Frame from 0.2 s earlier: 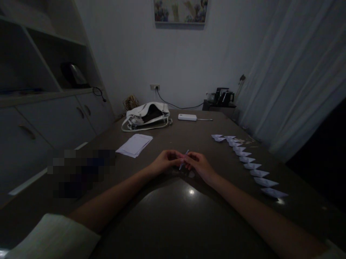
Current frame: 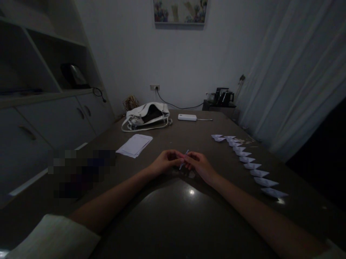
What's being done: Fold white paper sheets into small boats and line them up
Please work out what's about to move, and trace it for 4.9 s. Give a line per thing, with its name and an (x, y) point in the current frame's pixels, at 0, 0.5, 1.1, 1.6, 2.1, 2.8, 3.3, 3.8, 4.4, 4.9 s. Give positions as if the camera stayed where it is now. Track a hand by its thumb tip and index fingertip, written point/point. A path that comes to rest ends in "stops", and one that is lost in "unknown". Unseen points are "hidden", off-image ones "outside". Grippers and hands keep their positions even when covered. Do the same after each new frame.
left hand: (186, 161)/(185, 159) (185, 160)/(185, 157) (180, 159)/(183, 157) (178, 158)/(181, 156) (178, 159)/(180, 159) (178, 158)/(182, 156) (179, 159)/(181, 158) (179, 159)/(181, 159) (181, 157)/(182, 153) (180, 156)/(182, 155)

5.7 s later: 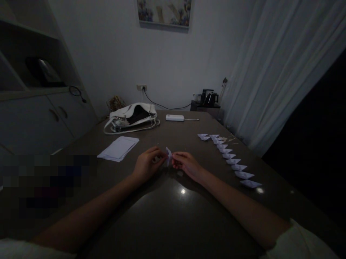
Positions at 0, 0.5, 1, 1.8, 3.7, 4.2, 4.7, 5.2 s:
white paper boat: (169, 156) (168, 154) (167, 155) (169, 151) (206, 139) (205, 141) stops
left hand: (165, 158)/(166, 157) (165, 156)/(164, 157) (165, 156)/(165, 158) (165, 158)/(165, 157) (201, 139)/(202, 139) (199, 141)/(202, 139) (200, 140)/(204, 139) (148, 144)/(148, 141)

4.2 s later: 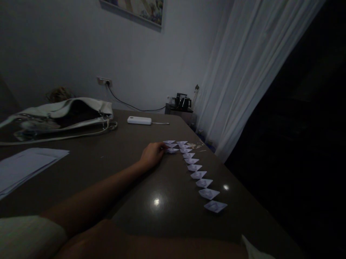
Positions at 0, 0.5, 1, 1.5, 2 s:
left hand: (164, 150)/(168, 148) (165, 149)/(169, 148) (73, 164)/(77, 157) (25, 182)/(6, 172) (16, 180)/(1, 166)

